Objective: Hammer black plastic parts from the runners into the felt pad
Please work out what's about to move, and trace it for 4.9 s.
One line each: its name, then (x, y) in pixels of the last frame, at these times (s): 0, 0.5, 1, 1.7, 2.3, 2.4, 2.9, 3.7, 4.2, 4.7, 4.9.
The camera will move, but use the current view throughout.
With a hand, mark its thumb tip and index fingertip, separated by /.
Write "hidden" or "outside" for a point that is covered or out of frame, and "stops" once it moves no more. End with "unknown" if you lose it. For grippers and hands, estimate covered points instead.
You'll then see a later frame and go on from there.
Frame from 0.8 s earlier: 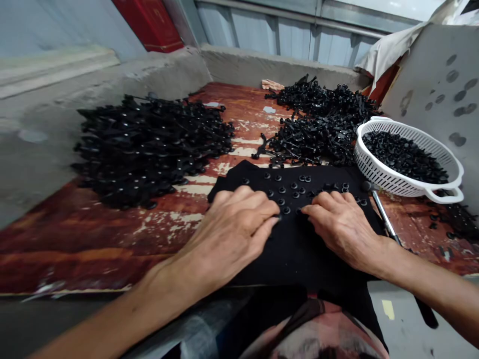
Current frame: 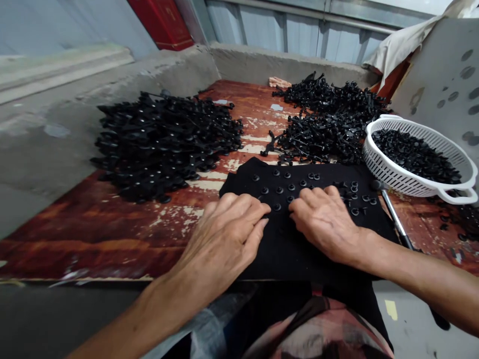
small black round-headed plastic pin: hidden hidden hidden hidden hidden hidden hidden hidden hidden (336, 238) (331, 248)
left hand: (262, 219)/(272, 218) (312, 235)/(319, 237) (254, 240)/(264, 248) (243, 200)/(252, 207) (241, 201)/(248, 202) (241, 201)/(249, 204) (283, 216)/(290, 213) (306, 238)/(307, 244) (335, 235)/(338, 236) (332, 236)/(337, 237) (320, 211)/(320, 217)
right hand: (302, 212)/(298, 218) (328, 230)/(324, 236) (321, 232)/(312, 234) (295, 217)/(296, 227) (257, 201)/(259, 207) (259, 202)/(260, 209) (333, 217)/(323, 212) (356, 233)/(338, 222) (355, 233)/(340, 226) (350, 231)/(333, 224) (344, 221)/(329, 215)

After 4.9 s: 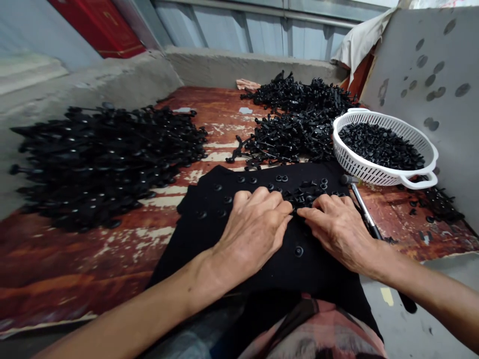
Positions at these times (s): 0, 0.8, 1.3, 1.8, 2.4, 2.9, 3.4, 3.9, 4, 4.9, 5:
left hand: (286, 215)/(288, 221) (286, 221)/(287, 224) (293, 196)/(292, 201) (282, 201)/(278, 212) (284, 216)/(292, 223) (286, 212)/(287, 221) (286, 212)/(291, 220) (288, 209)/(289, 216) (287, 208)/(289, 216) (280, 202)/(280, 206) (282, 191)/(287, 193)
right hand: (313, 222)/(299, 217) (316, 204)/(316, 209) (315, 186)/(311, 187) (303, 204)/(296, 207) (310, 212)/(303, 214) (312, 214)/(312, 219) (335, 197)/(326, 197) (330, 208)/(324, 209) (329, 208)/(324, 210) (320, 210)/(320, 215) (314, 198)/(311, 199)

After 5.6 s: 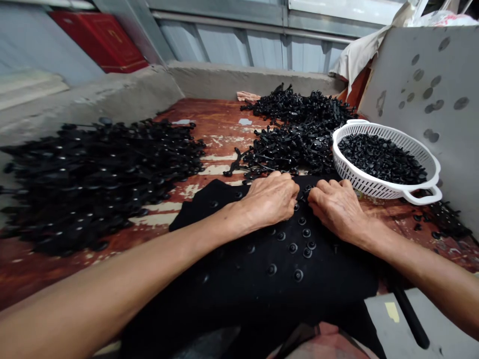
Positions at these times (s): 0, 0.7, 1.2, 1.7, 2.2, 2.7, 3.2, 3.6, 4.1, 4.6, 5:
left hand: (293, 199)/(289, 206) (297, 182)/(295, 187) (296, 190)/(294, 194) (300, 180)/(298, 186) (300, 191)/(296, 195) (290, 177)/(293, 180) (292, 190)/(293, 188) (290, 185)/(288, 189) (313, 200)/(315, 201) (315, 205)/(314, 206) (317, 207)/(321, 216)
right hand: (314, 203)/(313, 207) (312, 187)/(308, 189) (321, 185)/(314, 186) (311, 189)/(312, 185) (313, 188)/(313, 181) (329, 183)/(321, 184) (336, 189)/(326, 188) (341, 197)/(328, 188) (332, 196)/(321, 195) (331, 202)/(324, 204) (344, 216)/(339, 221)

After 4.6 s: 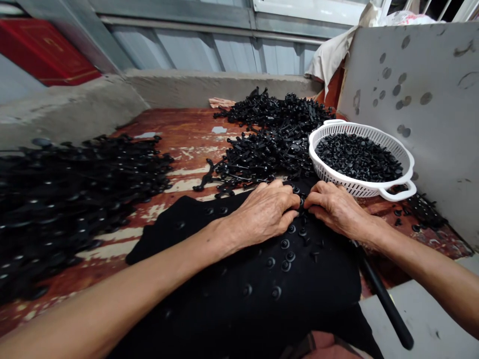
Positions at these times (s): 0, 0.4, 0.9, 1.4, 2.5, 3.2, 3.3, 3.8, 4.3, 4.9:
left hand: (295, 212)/(295, 213) (296, 214)/(301, 224) (298, 212)/(299, 218) (232, 263)/(246, 264) (199, 280)/(205, 292) (305, 238)/(308, 236) (306, 238)/(310, 237) (305, 249)/(311, 253) (307, 255)/(312, 257) (306, 276)/(311, 267)
right hand: (312, 208)/(305, 210) (324, 221)/(320, 227) (314, 228)/(305, 229) (302, 231)/(297, 236) (330, 227)/(322, 228) (330, 233)/(321, 231) (330, 231)/(319, 228) (308, 213)/(307, 217) (324, 244)/(317, 244) (314, 231)/(309, 236)

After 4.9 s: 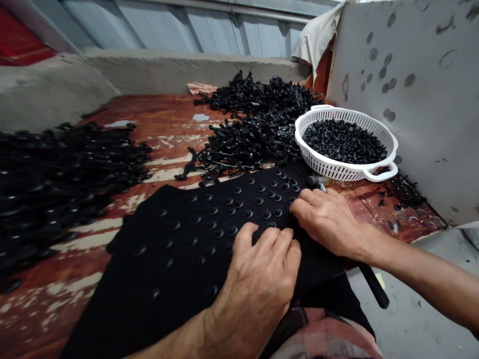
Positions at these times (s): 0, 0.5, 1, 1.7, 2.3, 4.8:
left hand: (290, 253)/(297, 246) (292, 262)/(298, 246) (251, 246)/(265, 241) (272, 248)/(277, 257) (289, 173)/(298, 175) (133, 200)/(127, 208)
right hand: (300, 213)/(296, 218) (312, 250)/(303, 250) (316, 235)/(314, 242) (332, 215)/(323, 216) (340, 204)/(332, 206) (342, 208)/(336, 207)

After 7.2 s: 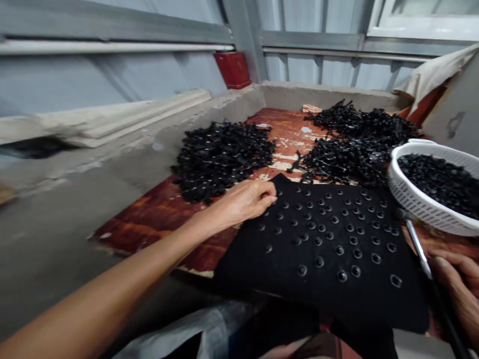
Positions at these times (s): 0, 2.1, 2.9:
left hand: (269, 199)/(266, 206) (281, 202)/(284, 203) (285, 247)/(289, 242)

